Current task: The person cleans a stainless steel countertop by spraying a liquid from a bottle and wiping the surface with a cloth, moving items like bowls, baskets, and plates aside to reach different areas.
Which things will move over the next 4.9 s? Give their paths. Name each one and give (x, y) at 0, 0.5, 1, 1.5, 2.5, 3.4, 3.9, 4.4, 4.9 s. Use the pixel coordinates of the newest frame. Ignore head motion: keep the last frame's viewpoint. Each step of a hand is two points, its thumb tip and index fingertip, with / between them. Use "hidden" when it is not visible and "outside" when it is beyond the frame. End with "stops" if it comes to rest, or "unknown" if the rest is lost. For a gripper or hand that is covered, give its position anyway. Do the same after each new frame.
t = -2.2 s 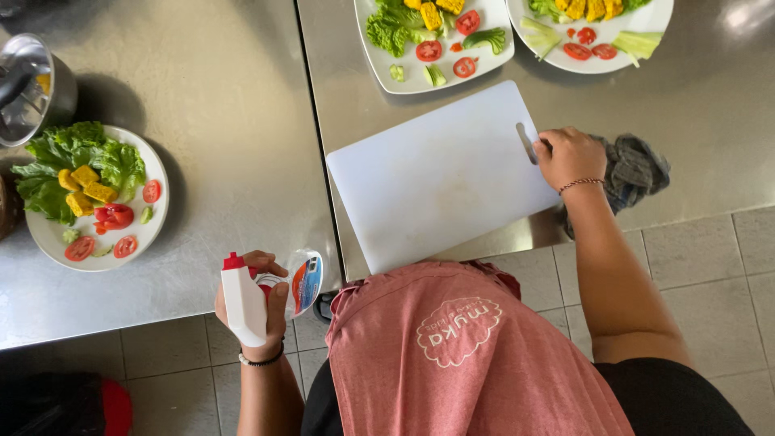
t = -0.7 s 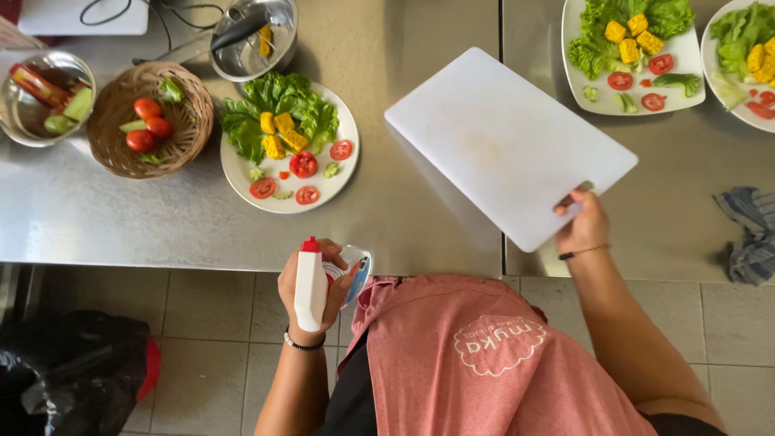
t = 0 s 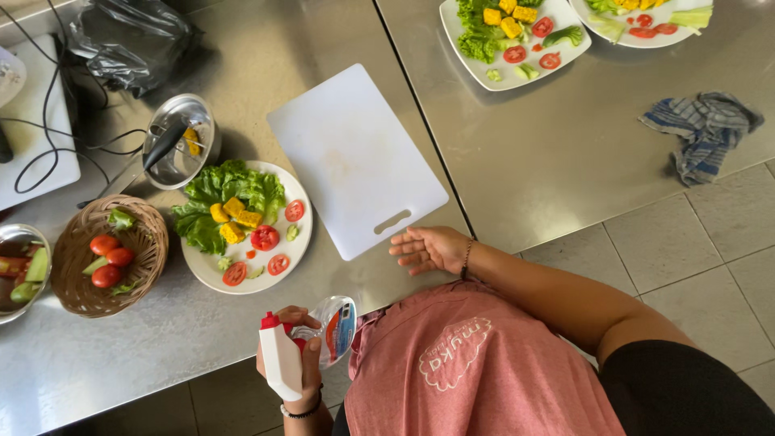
spray bottle with red nozzle: (294, 349) (410, 294) (485, 282) (487, 288) (368, 382) (366, 349) (476, 251) (512, 214) (482, 242)
square salad plate: (513, 29) (513, 29) (525, 40) (531, 38) (377, 165) (358, 174) (315, 186) stops
blue-grey striped cloth: (705, 131) (705, 131) (705, 131) (705, 131) (705, 131) (705, 131) (689, 142) (538, 188) (452, 95)
left hand: (319, 335)/(295, 313) (430, 277)/(401, 262) (497, 259)/(472, 252) (502, 263)/(475, 256) (388, 356)/(365, 347) (389, 334)/(365, 313) (495, 239)/(482, 218) (531, 204)/(513, 183) (506, 223)/(475, 214)
right hand: (412, 226)/(397, 240) (576, 100)/(552, 107) (574, 71)/(552, 89) (567, 79)/(560, 82) (428, 197)/(431, 201) (441, 204)/(447, 218) (660, 137)/(671, 108) (542, 220)/(517, 213) (433, 112)/(416, 95)

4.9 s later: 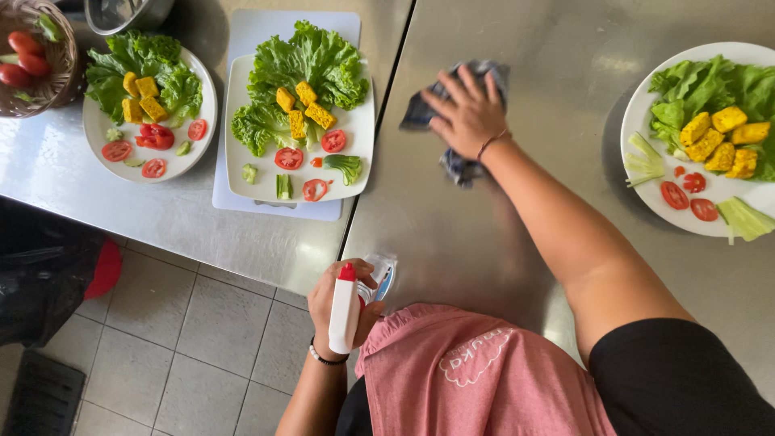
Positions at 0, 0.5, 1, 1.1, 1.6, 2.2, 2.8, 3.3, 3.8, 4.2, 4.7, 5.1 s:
spray bottle with red nozzle: (352, 303) (354, 287) (354, 279) (349, 281) (340, 273) (337, 265) (349, 303) (381, 364) (364, 381) (329, 361) (314, 347) (311, 347)
round salad plate with cucumber strips: (708, 139) (708, 139) (708, 139) (708, 139) (708, 139) (708, 139) (708, 139) (702, 187) (659, 188) (482, 207) (399, 209) (387, 240)
blue-grey striped cloth: (458, 117) (412, 170) (456, 156) (435, 203) (456, 211) (590, 304) (728, 399) outside stops
left hand: (389, 297)/(368, 269) (393, 285)/(370, 256) (387, 276)/(365, 247) (380, 274)/(360, 245) (368, 268)/(353, 236) (365, 256)/(355, 233) (373, 294)/(364, 271) (411, 355)/(386, 333) (394, 367)/(370, 347) (360, 347)/(338, 328) (345, 348)/(332, 322) (343, 350)/(334, 326)
right hand: (430, 123)/(425, 93) (391, 193)/(379, 162) (418, 180)/(416, 142) (404, 227)/(392, 193) (413, 220)/(413, 184) (551, 243)/(589, 222) (685, 305)/(716, 290) outside/(733, 218) (701, 216)/(675, 209) (543, 220)/(529, 222) (467, 216)/(459, 224) (479, 219)/(463, 230)

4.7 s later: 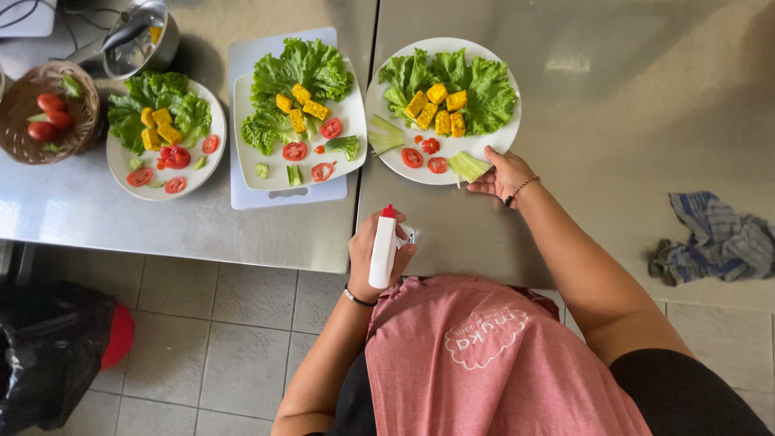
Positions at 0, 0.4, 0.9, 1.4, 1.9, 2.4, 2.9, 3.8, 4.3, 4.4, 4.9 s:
spray bottle with red nozzle: (386, 247) (385, 244) (450, 237) (536, 211) (530, 220) (483, 246) (489, 230) (478, 207) (486, 199) (482, 204) (490, 218)
round salad plate with cucumber strips: (443, 111) (364, 124) stops
blue-grey striped cloth: (714, 240) (714, 240) (742, 226) (761, 230) (589, 234) (602, 99) (631, 2) outside (608, 98) (566, 157) (702, 221)
left hand: (414, 245)/(401, 218) (413, 246)/(406, 216) (478, 248)/(478, 213) (576, 209)/(555, 199) (562, 223)/(552, 204) (510, 245)/(497, 215) (525, 231)/(500, 204) (473, 204)/(471, 199) (516, 202)/(495, 169) (505, 205)/(502, 170) (518, 222)/(513, 193)
right hand: (487, 147)/(478, 160) (502, 138)/(486, 158) (667, 225)/(694, 197) (679, 227)/(704, 203) (542, 285)/(527, 249) (531, 123)/(551, 81) (573, 12)/outside outside (543, 127)/(558, 91) (511, 191)/(516, 151) (646, 195)/(686, 178)

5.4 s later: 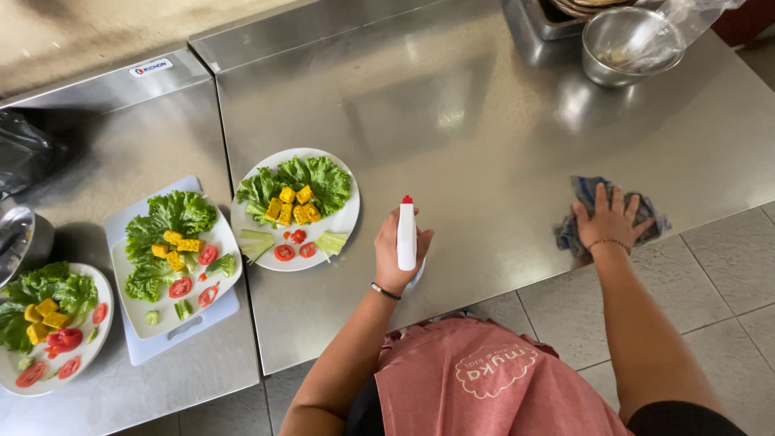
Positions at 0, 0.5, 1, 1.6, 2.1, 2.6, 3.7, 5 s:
spray bottle with red nozzle: (408, 239) (415, 235) (401, 243) (399, 263) (493, 242) (506, 243) (376, 279) (391, 282)
blue-grey striped cloth: (608, 216) (515, 244) (486, 259) (578, 214) (670, 194) (664, 202) (653, 175) (499, 241)
left hand: (429, 234)/(413, 211) (438, 229)/(420, 207) (424, 237)/(410, 215) (421, 259)/(409, 232) (511, 252)/(502, 227) (525, 255)/(506, 237) (404, 268)/(384, 248) (414, 270)/(398, 251)
right hand: (575, 202)/(600, 183) (486, 257)/(491, 223) (456, 273)/(464, 236) (537, 212)/(559, 184) (623, 183)/(648, 161) (619, 191)/(647, 170) (607, 156)/(638, 137) (474, 268)/(468, 228)

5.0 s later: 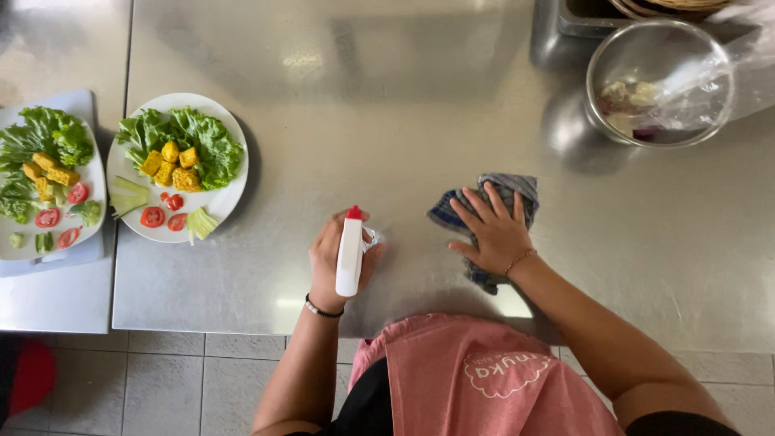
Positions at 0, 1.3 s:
spray bottle with red nozzle: (352, 253) (333, 255)
blue-grey striped cloth: (487, 222) (417, 160)
left hand: (382, 245)/(366, 222) (374, 249)/(343, 219)
right hand: (453, 245)/(459, 199) (391, 199)/(387, 152)

